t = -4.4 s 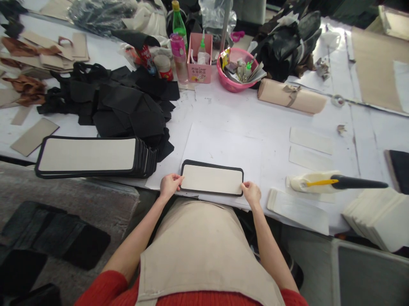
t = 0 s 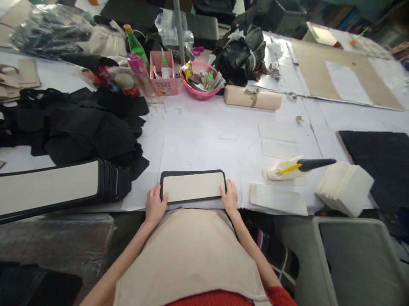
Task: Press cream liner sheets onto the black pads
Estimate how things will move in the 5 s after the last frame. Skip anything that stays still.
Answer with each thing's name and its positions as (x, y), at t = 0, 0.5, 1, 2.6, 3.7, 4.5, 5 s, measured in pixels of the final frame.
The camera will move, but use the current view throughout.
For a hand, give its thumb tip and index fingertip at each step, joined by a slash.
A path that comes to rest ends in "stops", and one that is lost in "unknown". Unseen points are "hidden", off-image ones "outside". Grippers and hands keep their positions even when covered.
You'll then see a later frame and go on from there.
cream liner sheet: (194, 186) (193, 186) (196, 155) stops
black pad: (194, 186) (193, 186) (196, 155) stops
cream liner sheet: (277, 133) (277, 133) (277, 133) hidden (249, 167) (227, 202) (197, 186)
left hand: (166, 192)/(161, 182) (164, 189)/(161, 185) (170, 154)/(168, 152) (208, 159)/(206, 147) (205, 165)/(207, 162) (198, 186)/(201, 187) (165, 188)/(163, 192)
right hand: (222, 185)/(226, 178) (224, 186)/(223, 179) (223, 156)/(223, 152) unknown

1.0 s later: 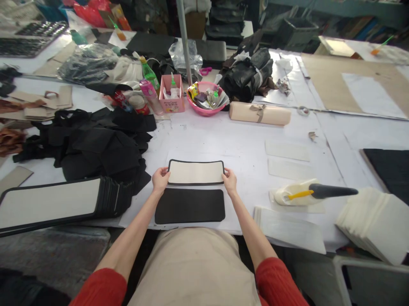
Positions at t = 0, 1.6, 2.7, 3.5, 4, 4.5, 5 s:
cream liner sheet: (288, 150) hidden (244, 197) (219, 235) (192, 210) (186, 210) (188, 207)
left hand: (169, 172)/(168, 169) (209, 177)/(208, 163) (202, 186)/(205, 182) (192, 211)/(196, 210) (159, 210)/(157, 212) (155, 209)/(151, 212) (160, 204)/(157, 207)

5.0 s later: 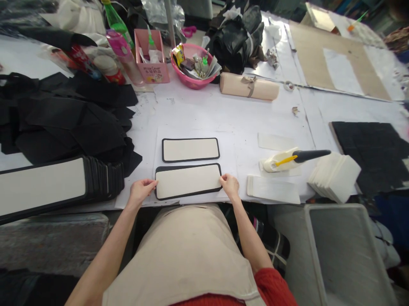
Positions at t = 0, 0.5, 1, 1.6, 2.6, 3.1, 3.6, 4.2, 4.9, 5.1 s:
left hand: (159, 180)/(156, 184) (159, 180)/(157, 184) (159, 179)/(157, 183) (160, 180)/(157, 183) (160, 180)/(158, 183) (160, 180)/(158, 183) (160, 180)/(158, 184) (160, 180)/(158, 184) (181, 181)/(180, 167) (182, 183)/(179, 166)
right hand: (222, 178)/(221, 180) (222, 178)/(221, 179) (222, 178)/(221, 179) (222, 178)/(221, 179) (222, 178)/(221, 179) (221, 178)/(221, 179) (224, 177)/(223, 178) (182, 182)/(179, 169) (196, 179)/(197, 165) (203, 178)/(205, 164)

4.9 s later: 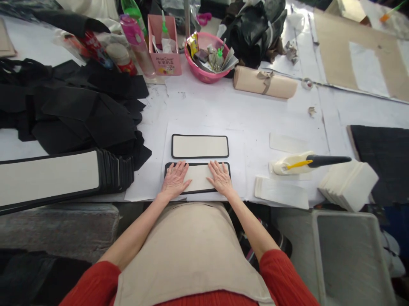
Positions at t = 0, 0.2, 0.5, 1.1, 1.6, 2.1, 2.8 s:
left hand: (189, 179)/(188, 164) (191, 180)/(188, 163) (191, 180)/(189, 163) (203, 184)/(206, 169) (187, 182)/(188, 167) (169, 185)/(165, 178) (168, 181)/(163, 179)
right hand: (205, 177)/(205, 163) (211, 176)/(214, 162) (210, 176)/(213, 162) (210, 176)/(213, 162) (210, 176)/(213, 162) (217, 176)/(219, 165) (228, 179)/(226, 176)

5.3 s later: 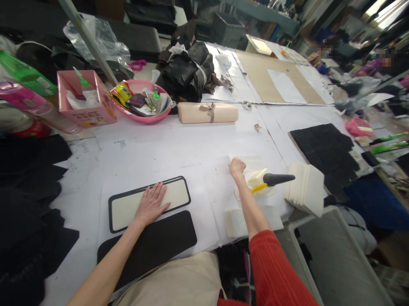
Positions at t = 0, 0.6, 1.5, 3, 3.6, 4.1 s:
cream liner sheet: (247, 163) (198, 251) (125, 297) (138, 262) (139, 258) (138, 258)
left hand: (168, 202)/(166, 186) (176, 205)/(177, 200) (107, 266)/(108, 265) (100, 269)/(96, 272) (102, 264)/(100, 267) (103, 264)/(100, 267)
right hand: (231, 164)/(233, 163) (241, 228)/(244, 227) (204, 251)/(211, 247) (194, 229)/(193, 229) stops

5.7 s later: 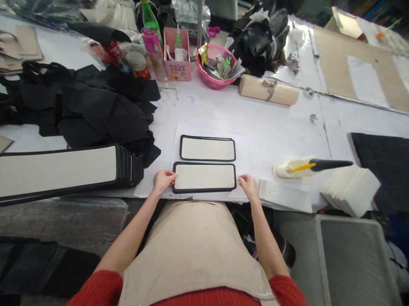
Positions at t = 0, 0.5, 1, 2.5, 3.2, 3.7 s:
left hand: (179, 175)/(175, 176) (178, 174)/(174, 176) (195, 177)/(196, 165) (195, 180)/(194, 164) (182, 183)/(178, 168) (175, 180)/(174, 175)
right hand: (240, 177)/(238, 178) (195, 177)/(196, 163) (198, 177)/(197, 164) (223, 174)/(228, 162) (210, 178)/(211, 167) (232, 181)/(235, 175)

